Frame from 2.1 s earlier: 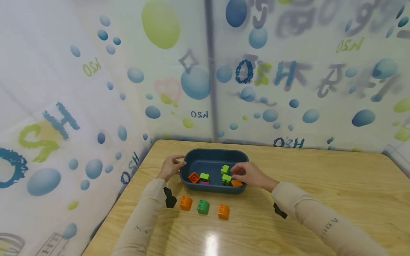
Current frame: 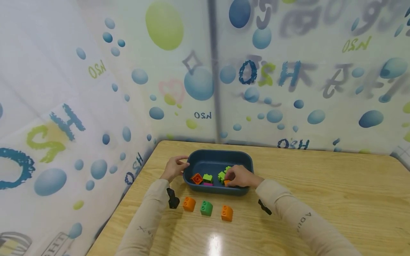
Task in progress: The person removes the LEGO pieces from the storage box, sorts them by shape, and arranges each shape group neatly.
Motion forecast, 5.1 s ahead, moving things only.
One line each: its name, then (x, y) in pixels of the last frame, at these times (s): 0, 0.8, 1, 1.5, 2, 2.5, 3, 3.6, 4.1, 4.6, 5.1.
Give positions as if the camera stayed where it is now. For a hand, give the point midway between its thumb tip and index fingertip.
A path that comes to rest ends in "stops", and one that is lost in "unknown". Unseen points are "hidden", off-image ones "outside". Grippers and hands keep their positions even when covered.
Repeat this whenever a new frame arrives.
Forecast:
orange curved LEGO brick: (227, 183) (227, 184) (227, 184) (226, 182) (228, 179) (234, 179) (237, 192) (247, 214) stops
right hand: (222, 183) (223, 185) (224, 185) (222, 183) (223, 179) (228, 178) (231, 193) (239, 214) stops

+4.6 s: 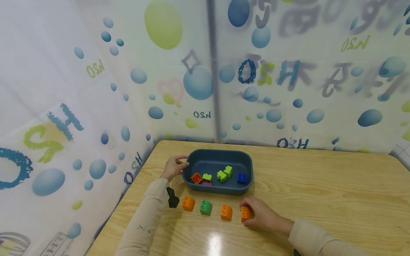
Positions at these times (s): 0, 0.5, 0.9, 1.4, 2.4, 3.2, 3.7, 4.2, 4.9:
right hand: (239, 216) (240, 217) (240, 217) (241, 216) (241, 203) (215, 182) (204, 169) (194, 170) (190, 176)

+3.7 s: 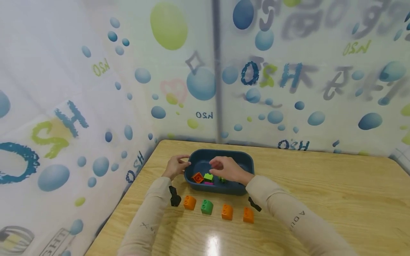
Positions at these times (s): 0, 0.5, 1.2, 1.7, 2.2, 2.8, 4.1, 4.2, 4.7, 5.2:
orange curved LEGO brick: (198, 178) (198, 178) (197, 176) (196, 175) (194, 176) (195, 176) (200, 176) (201, 175) (205, 171) (216, 169)
right hand: (206, 169) (196, 169) (192, 175) (192, 176) (189, 176) (188, 178) (196, 178) (196, 178) (200, 171) (212, 168)

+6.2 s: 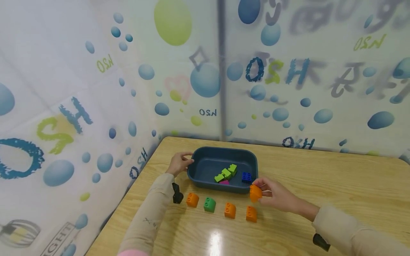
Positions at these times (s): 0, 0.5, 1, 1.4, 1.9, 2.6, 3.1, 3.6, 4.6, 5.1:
orange curved LEGO brick: (256, 193) (271, 209) (274, 215) (275, 216) stops
right hand: (252, 193) (268, 209) (272, 216) (272, 216) (272, 214) (273, 217) (274, 215) (274, 218) (271, 216) (270, 218)

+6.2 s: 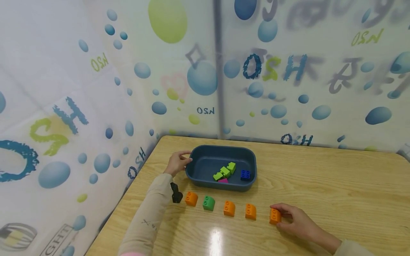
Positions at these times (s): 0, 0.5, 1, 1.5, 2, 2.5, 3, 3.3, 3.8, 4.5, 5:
right hand: (269, 216) (268, 212) (261, 188) (240, 169) (232, 158) (226, 160) (224, 164) (224, 165) (225, 167) (226, 165) (225, 169)

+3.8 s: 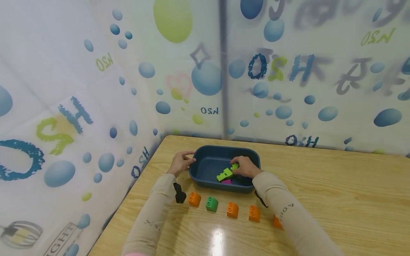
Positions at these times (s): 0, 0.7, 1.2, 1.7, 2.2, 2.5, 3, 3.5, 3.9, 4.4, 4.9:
lime green square LEGO brick: (234, 168) (236, 166) (234, 168) (221, 180) (207, 201) (200, 212) (193, 224) (190, 228) stops
right hand: (228, 168) (230, 165) (228, 170) (217, 180) (203, 201) (196, 213) (188, 225) (183, 228) (182, 230) (183, 230) (185, 229)

